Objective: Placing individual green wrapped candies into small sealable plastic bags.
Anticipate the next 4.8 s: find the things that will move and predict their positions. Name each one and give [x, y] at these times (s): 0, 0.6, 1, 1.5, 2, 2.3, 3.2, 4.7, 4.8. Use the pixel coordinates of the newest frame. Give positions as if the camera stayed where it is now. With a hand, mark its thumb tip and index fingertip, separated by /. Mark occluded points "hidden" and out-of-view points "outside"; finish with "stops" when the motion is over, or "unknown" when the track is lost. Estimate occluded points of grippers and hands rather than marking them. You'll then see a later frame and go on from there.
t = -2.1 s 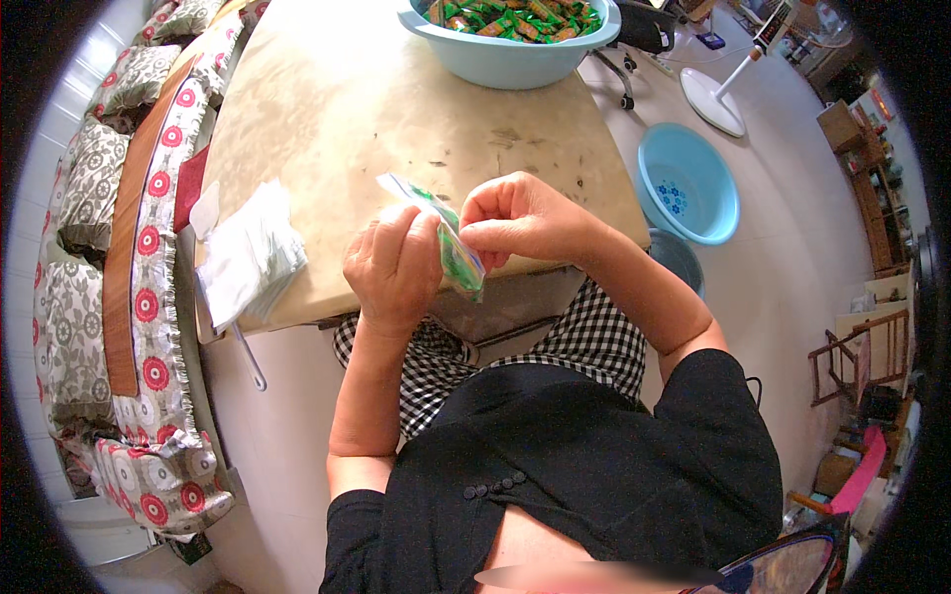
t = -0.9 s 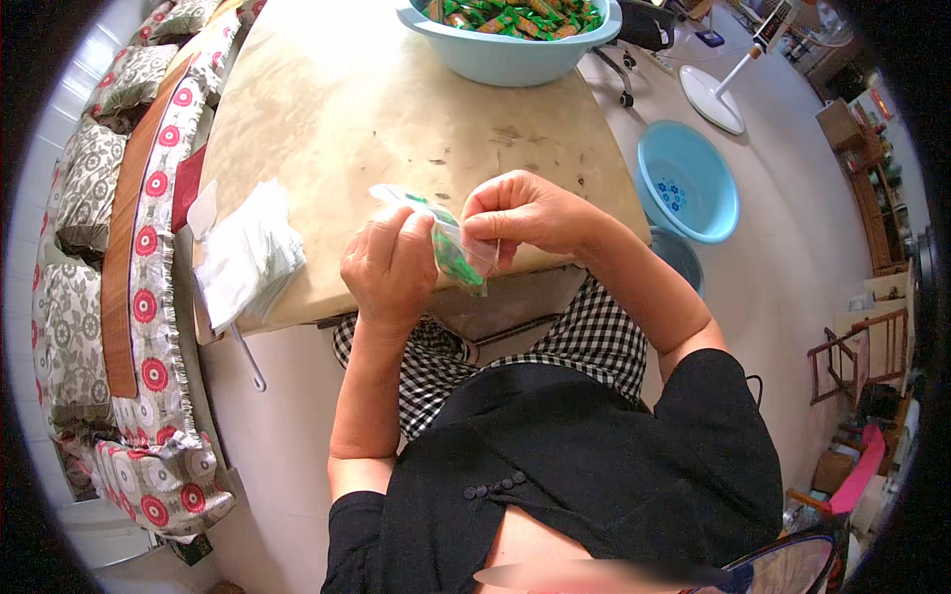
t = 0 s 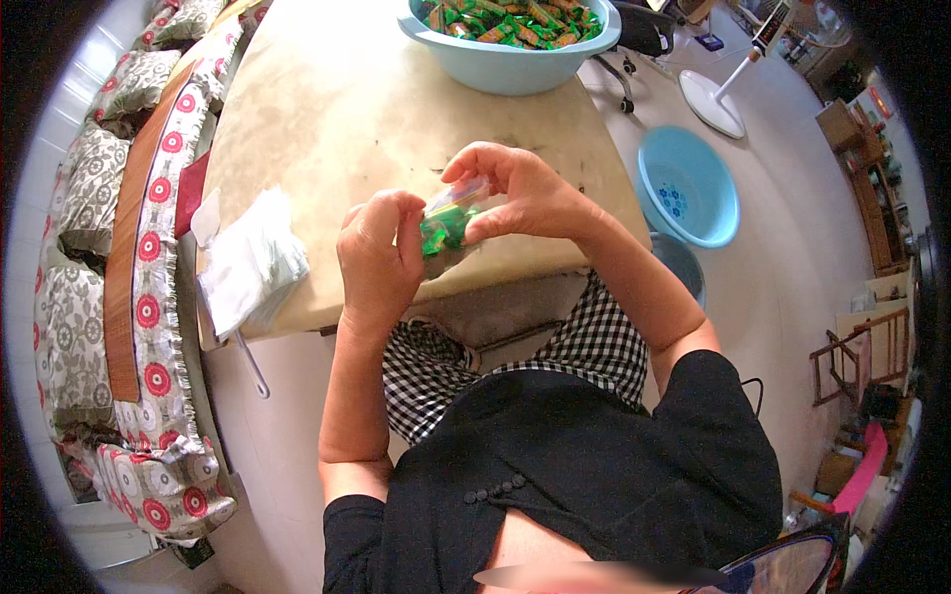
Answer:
clear zip bag filled with green candies: [446, 229] [446, 226] [444, 221] [444, 215] [424, 196] [407, 207] [428, 214] [423, 235] [422, 234]
left hand: [413, 210]/[412, 205] [423, 193]/[410, 189] [419, 190]/[407, 188] [410, 199]/[398, 193] [355, 183]/[350, 180] [357, 176]/[355, 178] [365, 185]/[360, 188] [380, 224]/[382, 222] [381, 225]/[385, 222]
right hand: [457, 226]/[449, 187] [438, 182]/[434, 179] [449, 158]/[443, 162] [442, 166]/[444, 162] [459, 129]/[460, 135] [422, 158]/[419, 121] [481, 168]/[486, 158] [447, 226]/[453, 207] [449, 224]/[455, 204]

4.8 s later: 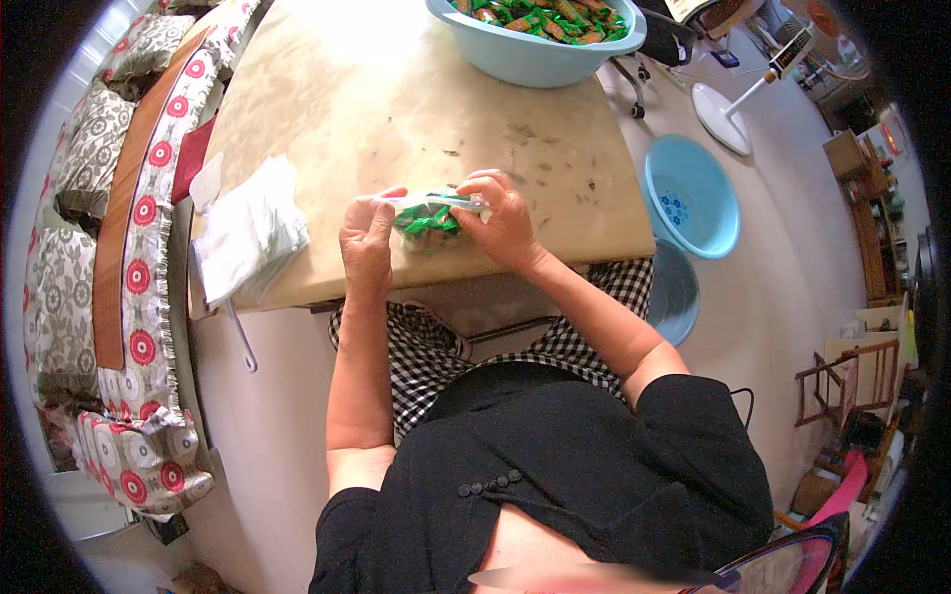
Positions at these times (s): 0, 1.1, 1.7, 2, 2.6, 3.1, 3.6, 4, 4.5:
clear zip bag filled with green candies: [428, 215] [437, 219] [737, 230] [693, 285] [658, 324] [657, 323] [657, 323] hidden hidden
left hand: [388, 202]/[392, 200] [413, 196]/[411, 195] [517, 224]/[526, 210] [524, 247]/[525, 220] [527, 247]/[517, 215] [525, 252]/[515, 219] [539, 254]/[545, 221] [442, 226]/[437, 207] [315, 222]/[316, 211]
right hand: [457, 207]/[465, 188] [451, 203]/[459, 195] [751, 221]/[749, 232] [706, 279]/[706, 285] [667, 325]/[665, 329] [665, 343]/[670, 343] [703, 249]/[706, 247] [611, 182]/[609, 172] [552, 182]/[551, 173]

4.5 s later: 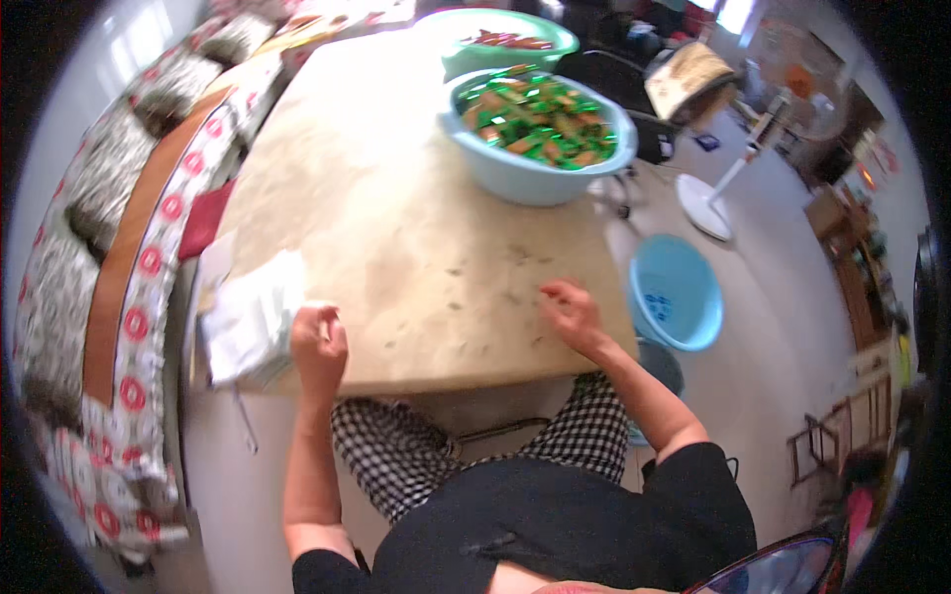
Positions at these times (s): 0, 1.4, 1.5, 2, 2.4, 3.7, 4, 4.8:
green wrapped candy: hidden hidden [508, 125] [418, 208] [376, 271] [347, 271] stops
green wrapped candy: hidden hidden hidden [412, 212] [384, 242] [370, 267] stops
left hand: [328, 320]/[330, 310] [411, 316]/[407, 310] [413, 316]/[408, 310] [407, 307]/[402, 299] [405, 303]/[402, 298] [382, 309]/[372, 294] [380, 310]/[372, 297] [386, 311]/[379, 298]
right hand: [549, 299]/[549, 290] [499, 138]/[517, 117] [497, 140]/[515, 116] [408, 229]/[415, 228] [387, 251]/[396, 241] [567, 145]/[573, 137] [591, 107]/[591, 106] [569, 134]/[586, 120]

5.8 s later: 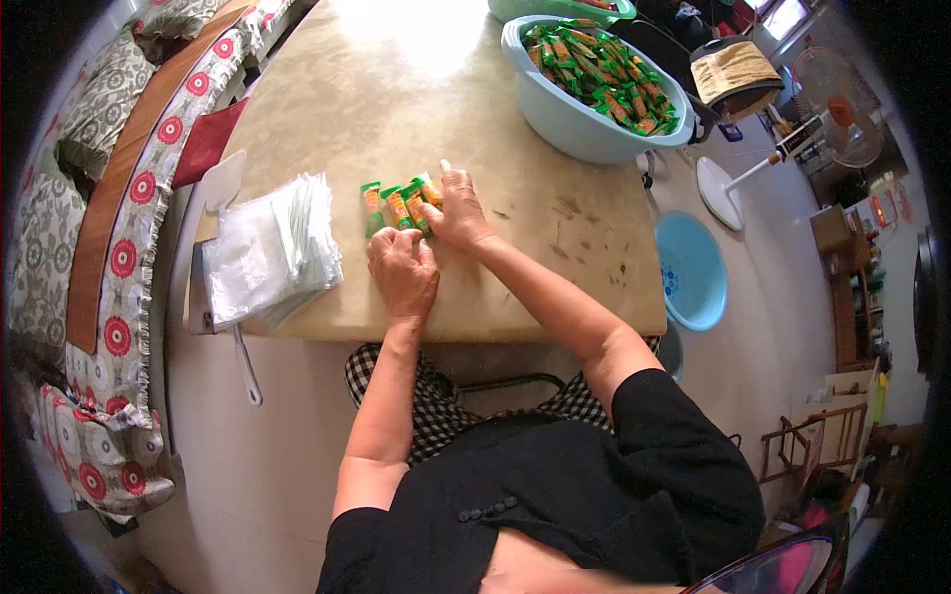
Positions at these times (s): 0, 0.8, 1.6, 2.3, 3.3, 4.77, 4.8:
green wrapped candy: [415, 205] [385, 209] stops
green wrapped candy: [431, 192] [404, 204] stops
green wrapped candy: hidden hidden [594, 59] [482, 141] [421, 196] stops
green wrapped candy: hidden hidden hidden [494, 143] [440, 192] stops
left hand: [421, 245]/[413, 236] [416, 253]/[413, 243] [420, 256]/[417, 251] [429, 248]/[426, 247] [426, 254]/[423, 252] [433, 248]/[431, 249] [433, 248]/[431, 248]
right hand: [417, 203]/[440, 171] [572, 105]/[577, 91] [588, 63]/[593, 60] [480, 145]/[479, 142] [497, 125]/[509, 88] [460, 195]/[459, 168] [464, 192]/[465, 165]

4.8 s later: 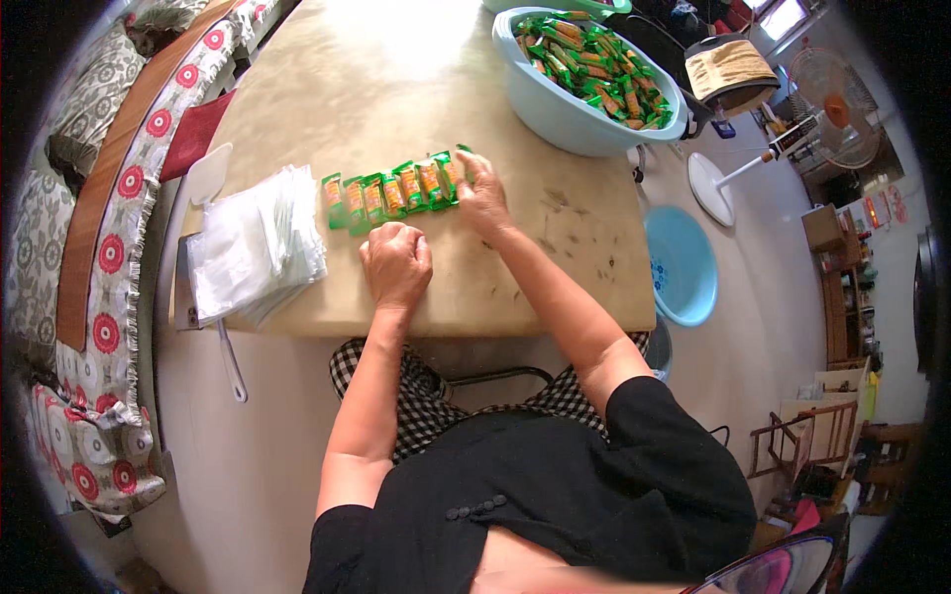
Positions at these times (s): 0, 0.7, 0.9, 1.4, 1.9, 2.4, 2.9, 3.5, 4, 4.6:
small clear zip bag: hidden hidden [249, 242] [241, 232] [282, 178] [536, 236] [552, 245] [531, 232] [512, 256] [514, 254]
left hand: [421, 239]/[419, 239] [411, 245]/[409, 240] [295, 239]/[283, 228] [251, 241]/[251, 249] [273, 202]/[272, 206] [495, 275]/[487, 277] [502, 280]/[496, 287] [480, 287]/[462, 274] [481, 290]/[474, 269] [485, 285]/[487, 274]
right hand: [455, 182]/[456, 155] [467, 258]/[482, 219] [472, 260]/[484, 228] [468, 260]/[474, 241] [473, 258]/[478, 241] [509, 265]/[497, 264] [523, 267]/[509, 274] [543, 256]/[547, 258] [516, 294]/[521, 292] [523, 297]/[527, 293]

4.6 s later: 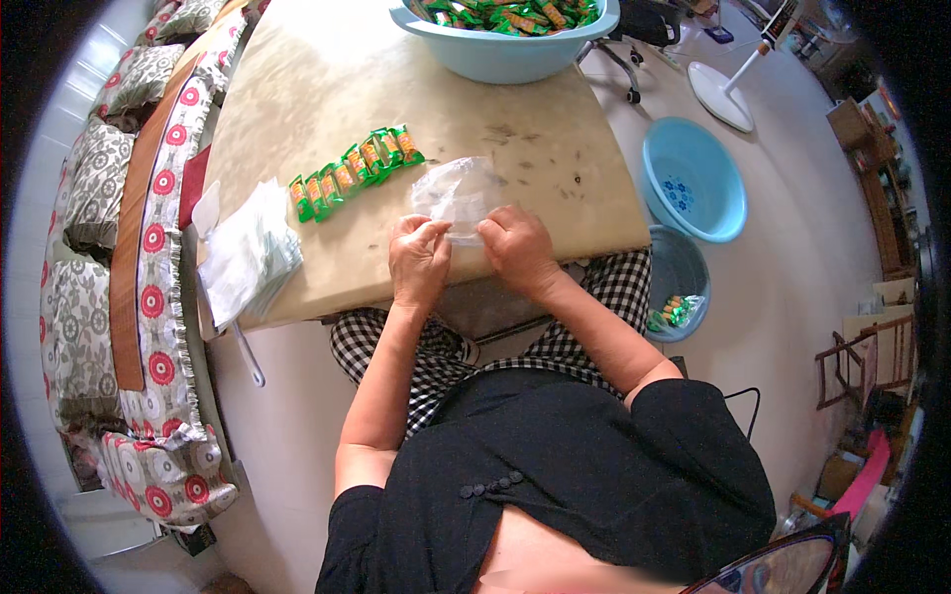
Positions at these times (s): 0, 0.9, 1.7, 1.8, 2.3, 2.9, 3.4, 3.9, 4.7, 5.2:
small clear zip bag: [456, 198] [463, 187] [464, 185] [468, 184] [463, 185] [473, 180] [468, 176] [471, 190] stops
green wrapped candy: [300, 198] [300, 198] [338, 192] [405, 228] [445, 217] [441, 202] [436, 189] [443, 199] [444, 173] [440, 170]
left hand: [445, 236]/[446, 225] [385, 199]/[369, 179] [340, 221]/[331, 208] [393, 251]/[388, 235] [441, 233]/[427, 221] [435, 237]/[434, 204] [433, 213]/[433, 203] [440, 230]/[443, 217] [437, 204]/[436, 206] [436, 203]/[434, 205]
right hand: [486, 237]/[487, 233] [489, 214]/[485, 210] [480, 221]/[486, 216] [482, 221]/[486, 216] [477, 224]/[481, 219] [478, 225]/[480, 220] [485, 222]/[488, 218] [488, 235]/[491, 229] [478, 232]/[479, 225] [483, 234]/[479, 224]

